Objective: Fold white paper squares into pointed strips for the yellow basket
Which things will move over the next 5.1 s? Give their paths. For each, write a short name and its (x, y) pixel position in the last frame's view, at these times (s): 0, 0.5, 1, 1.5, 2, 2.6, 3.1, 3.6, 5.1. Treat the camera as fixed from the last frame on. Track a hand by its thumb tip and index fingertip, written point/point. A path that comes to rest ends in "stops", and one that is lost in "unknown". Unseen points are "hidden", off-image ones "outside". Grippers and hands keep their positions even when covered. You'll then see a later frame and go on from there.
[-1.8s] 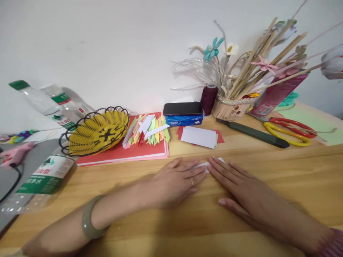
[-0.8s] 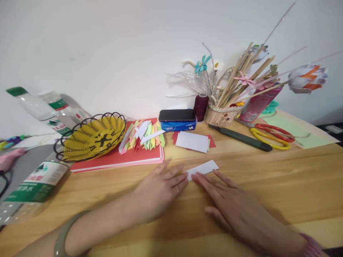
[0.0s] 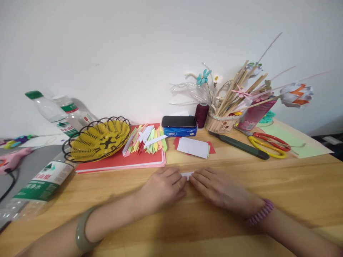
white paper piece: (189, 176) (184, 186) (189, 184) (190, 194) (200, 189) (191, 176) (188, 185) (189, 185) (193, 182)
left hand: (186, 188)/(185, 182) (183, 183)/(182, 187) (180, 180)/(175, 183) (180, 189)/(183, 194) (172, 178)/(175, 181) (190, 184)/(195, 172) (192, 185)/(193, 178) (187, 178)/(193, 177) (183, 214)/(182, 207)
right hand: (197, 185)/(190, 183) (190, 183)/(184, 188) (222, 171)/(223, 176) (194, 187)/(192, 195) (211, 182)/(215, 192) (195, 176)/(186, 184) (207, 182)/(185, 170) (210, 201)/(192, 192) (196, 191)/(198, 199)

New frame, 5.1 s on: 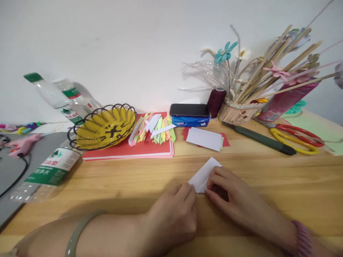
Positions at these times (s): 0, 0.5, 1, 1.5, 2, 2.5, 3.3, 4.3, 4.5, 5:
white paper piece: (205, 176) (205, 177) (203, 176) (204, 176) (206, 177) (220, 187) (220, 202) (214, 193) stops
left hand: (194, 208)/(192, 201) (196, 208)/(199, 193) (199, 208)/(202, 192) (201, 210)/(202, 194) (194, 203)/(193, 196) (193, 190)/(196, 183) (194, 196)/(195, 190) (194, 184)/(202, 179) (195, 180)/(205, 175) (196, 179)/(204, 175)
right hand: (209, 186)/(211, 195) (208, 185)/(211, 195) (208, 185)/(212, 195) (208, 184)/(212, 194) (217, 186)/(210, 188) (211, 229)/(206, 194) (209, 176)/(211, 183) (213, 169)/(217, 175) (214, 167)/(218, 174) (215, 169)/(214, 172)

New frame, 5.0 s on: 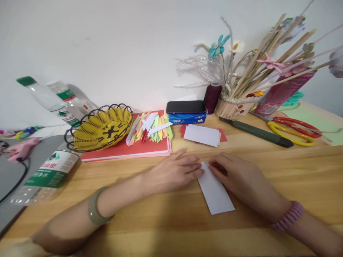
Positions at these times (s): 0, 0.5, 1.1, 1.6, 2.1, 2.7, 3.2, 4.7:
white paper piece: (214, 189) (213, 191) (213, 191) (213, 191) (213, 191) (214, 191) (214, 192) (207, 174)
left hand: (193, 175)/(202, 171) (194, 174)/(202, 171) (196, 175)/(202, 171) (197, 174)/(200, 171) (201, 175)/(203, 171) (196, 178)/(206, 174) (195, 177)/(205, 174) (196, 195)/(194, 192)
right hand: (213, 165)/(212, 168) (215, 172)/(210, 172) (218, 175)/(210, 176) (220, 177)/(209, 174) (218, 176)/(209, 175) (222, 171)/(204, 163) (230, 178)/(210, 171) (211, 186)/(211, 193)

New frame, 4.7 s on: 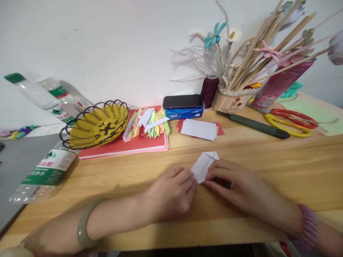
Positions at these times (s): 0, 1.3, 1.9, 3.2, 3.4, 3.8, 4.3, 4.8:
white paper piece: (204, 167) (203, 168) (209, 197) (204, 193) (204, 193) (204, 193) (200, 169) (203, 176)
left hand: (193, 188)/(192, 184) (194, 183)/(195, 180) (196, 175)/(193, 174) (198, 172)/(192, 171) (198, 172)/(193, 168) (194, 172)/(198, 169) (192, 174)/(183, 168) (192, 179)/(187, 180)
right hand: (207, 179)/(207, 185) (223, 183)/(206, 177) (217, 180)/(214, 182) (213, 180)/(200, 175) (215, 180)/(200, 173) (216, 181)/(202, 175) (229, 195)/(216, 183) (230, 180)/(217, 175)

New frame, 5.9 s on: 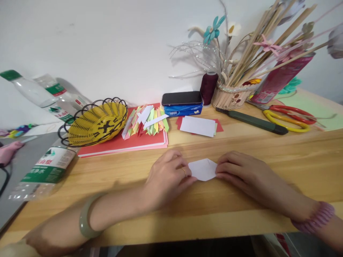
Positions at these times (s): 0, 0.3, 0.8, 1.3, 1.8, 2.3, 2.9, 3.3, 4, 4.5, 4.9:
white paper piece: (202, 169) (202, 169) (201, 168) (201, 168) (201, 168) (202, 168) (201, 168) (201, 169) (201, 167) (201, 175) (204, 178)
left hand: (194, 176)/(190, 177) (191, 175)/(193, 177) (194, 175)/(193, 177) (192, 172)/(189, 175) (193, 172)/(187, 174) (191, 172)/(187, 173) (196, 175)/(198, 169) (185, 185)/(194, 179) (180, 170)/(189, 168) (198, 170)/(207, 160) (197, 182)/(195, 180)
right hand: (220, 173)/(217, 176) (218, 175)/(217, 175) (217, 169)/(218, 176) (215, 167)/(220, 174) (215, 167)/(220, 173) (215, 169)/(222, 171) (216, 169)/(220, 171) (217, 168)/(221, 171) (229, 190)/(213, 179) (225, 178)/(209, 167) (230, 183)/(213, 175)

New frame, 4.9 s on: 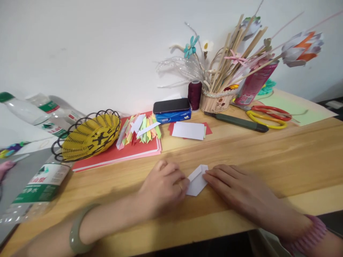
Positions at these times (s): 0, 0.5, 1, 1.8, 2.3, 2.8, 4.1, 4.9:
white paper piece: (196, 181) (194, 169) (193, 169) (193, 166) (190, 166) (197, 171) stops
left hand: (189, 185)/(188, 183) (183, 171)/(183, 168) (185, 169)/(185, 170) (183, 165)/(180, 168) (183, 168)/(188, 166) (185, 181)/(194, 178) (186, 185)/(197, 181) (184, 185)/(195, 182)
right hand: (219, 182)/(203, 177) (206, 180)/(202, 173) (208, 174)/(206, 173) (205, 164)/(208, 170) (213, 179)/(196, 170) (210, 191)/(194, 172) (214, 191)/(196, 179) (202, 158)/(206, 163)

